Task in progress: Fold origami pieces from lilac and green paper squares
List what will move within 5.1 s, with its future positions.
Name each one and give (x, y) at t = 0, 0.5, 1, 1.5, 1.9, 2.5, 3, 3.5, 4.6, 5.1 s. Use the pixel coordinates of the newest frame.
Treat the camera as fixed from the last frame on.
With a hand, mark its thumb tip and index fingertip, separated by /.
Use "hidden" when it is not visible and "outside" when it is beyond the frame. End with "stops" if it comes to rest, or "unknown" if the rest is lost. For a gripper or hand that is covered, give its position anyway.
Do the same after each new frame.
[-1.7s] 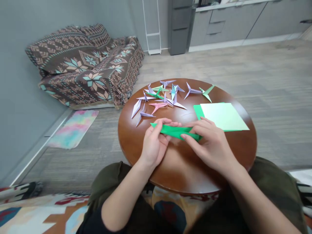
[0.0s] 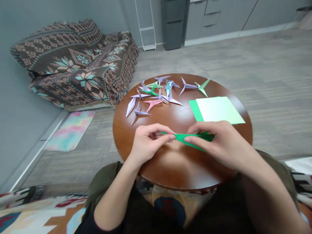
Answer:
folded green origami paper: (190, 141) (191, 142) (191, 142) (191, 143) (190, 143) (192, 143) (192, 144) (192, 146) (190, 148) (190, 149)
left hand: (177, 137)/(174, 135) (176, 135)/(171, 131) (175, 134)/(173, 132) (179, 135)/(176, 135) (183, 139)/(178, 139) (164, 125)/(165, 128) (171, 131)/(168, 133) (170, 129)/(165, 135) (183, 137)/(176, 139) (178, 134)/(174, 141)
right hand: (186, 138)/(188, 141) (187, 137)/(189, 145) (189, 137)/(192, 144) (187, 135)/(190, 144) (187, 136)/(190, 143) (189, 137)/(192, 145) (188, 137)/(190, 145) (187, 139)/(189, 147) (186, 139)/(184, 147) (185, 140)/(185, 148)

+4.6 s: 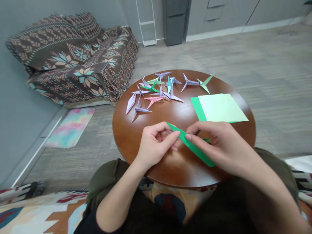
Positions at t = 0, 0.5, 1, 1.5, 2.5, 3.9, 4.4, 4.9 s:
folded green origami paper: (192, 146) (192, 147) (190, 145) (189, 144) (189, 143) (199, 163) (196, 157) (196, 156)
left hand: (186, 134)/(177, 137) (180, 131)/(176, 138) (182, 133)/(176, 137) (185, 137)/(177, 142) (189, 144)/(177, 144) (168, 140)/(165, 138) (167, 130)/(163, 132) (182, 152)/(176, 149)
right hand: (188, 137)/(187, 145) (188, 137)/(188, 146) (184, 134)/(185, 143) (186, 134)/(187, 142) (186, 134)/(187, 142) (187, 155)/(196, 163) (184, 149)/(192, 157) (184, 148)/(192, 155)

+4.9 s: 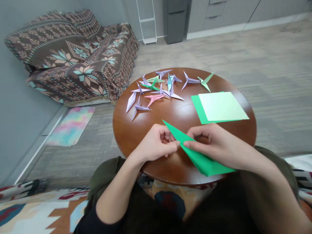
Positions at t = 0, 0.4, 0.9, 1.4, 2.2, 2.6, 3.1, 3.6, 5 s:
folded green origami paper: (196, 154) (199, 161) (194, 149) (193, 151) (197, 158) (191, 146) (182, 152) (183, 148) (183, 145)
left hand: (182, 149)/(176, 147) (167, 138)/(165, 136) (183, 143)/(176, 144) (176, 134)/(170, 136) (171, 135)/(167, 133) (182, 131)/(178, 132) (182, 133)/(178, 134) (183, 134)/(175, 127) (179, 129)/(179, 125)
right hand: (184, 145)/(192, 153) (185, 152)/(194, 160) (183, 142)/(188, 147) (182, 142)/(188, 150) (185, 150)/(195, 158) (182, 137)/(188, 144) (176, 136)/(175, 138) (172, 139)/(179, 139) (177, 130)/(181, 128)

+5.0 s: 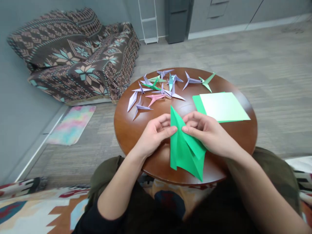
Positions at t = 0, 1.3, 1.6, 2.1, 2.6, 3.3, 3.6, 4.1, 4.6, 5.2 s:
folded green origami paper: (184, 144) (193, 144) (194, 146) (198, 153) (184, 135) (178, 136) (183, 143) (171, 132) (174, 127) (176, 122)
left hand: (180, 129)/(180, 124) (182, 141)/(179, 140) (181, 142)/(177, 142) (174, 136)/(170, 137) (192, 133)/(185, 130) (177, 126)/(178, 121) (179, 133)/(178, 114) (173, 122)/(166, 121) (175, 126)/(158, 98) (174, 149)/(179, 120)
right hand: (178, 129)/(182, 128) (185, 135)/(186, 142) (185, 135)/(186, 143) (186, 141)/(189, 148) (184, 126)/(187, 126) (183, 127)/(184, 121) (180, 128)/(183, 125) (179, 132)/(179, 137) (185, 125)/(186, 125) (188, 134)/(186, 119)

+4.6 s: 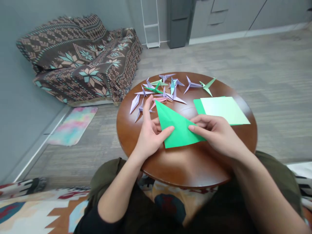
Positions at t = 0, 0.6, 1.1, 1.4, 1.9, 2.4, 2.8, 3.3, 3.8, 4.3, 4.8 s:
folded green origami paper: (176, 129) (178, 125) (177, 125) (170, 128) (169, 127) (176, 128) (182, 136) (180, 143) (179, 140) (176, 139) (176, 143)
left hand: (178, 128)/(161, 101) (177, 151)/(180, 122) (172, 129)/(176, 127) (169, 121)/(168, 129) (167, 118)/(161, 126) (167, 121)/(154, 107) (184, 140)/(184, 135) (181, 144)/(181, 142) (179, 140)/(177, 136) (174, 137)/(174, 135) (175, 143)/(173, 140)
right hand: (187, 128)/(188, 128) (190, 137)/(187, 122) (187, 136)/(185, 124) (184, 128)/(186, 132) (184, 125)/(191, 131) (191, 123)/(203, 121) (187, 136)/(192, 134) (186, 141)/(194, 138) (188, 135)/(188, 127) (182, 137)/(187, 128) (189, 140)/(193, 139)

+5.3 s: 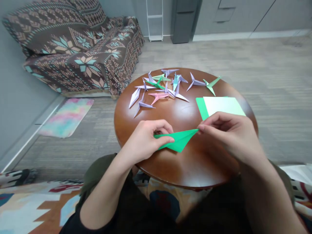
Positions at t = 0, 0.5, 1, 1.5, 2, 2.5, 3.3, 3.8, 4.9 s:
folded green origami paper: (177, 140) (179, 137) (182, 155) (182, 162) (183, 162) (183, 159) (187, 162) (184, 158) (187, 161)
left hand: (173, 139)/(172, 137) (178, 133)/(177, 133) (188, 150)/(184, 144) (190, 136)/(182, 136) (189, 136)/(181, 136) (187, 130)/(179, 133) (180, 123)/(176, 131) (188, 131)/(180, 135) (184, 126)/(178, 130)
right hand: (196, 128)/(202, 129) (181, 135)/(184, 135) (183, 135)/(189, 136) (174, 147)/(176, 147) (175, 148)/(174, 145) (174, 148)/(172, 145) (176, 151)/(183, 154) (176, 145)/(172, 144) (176, 146)/(181, 150)

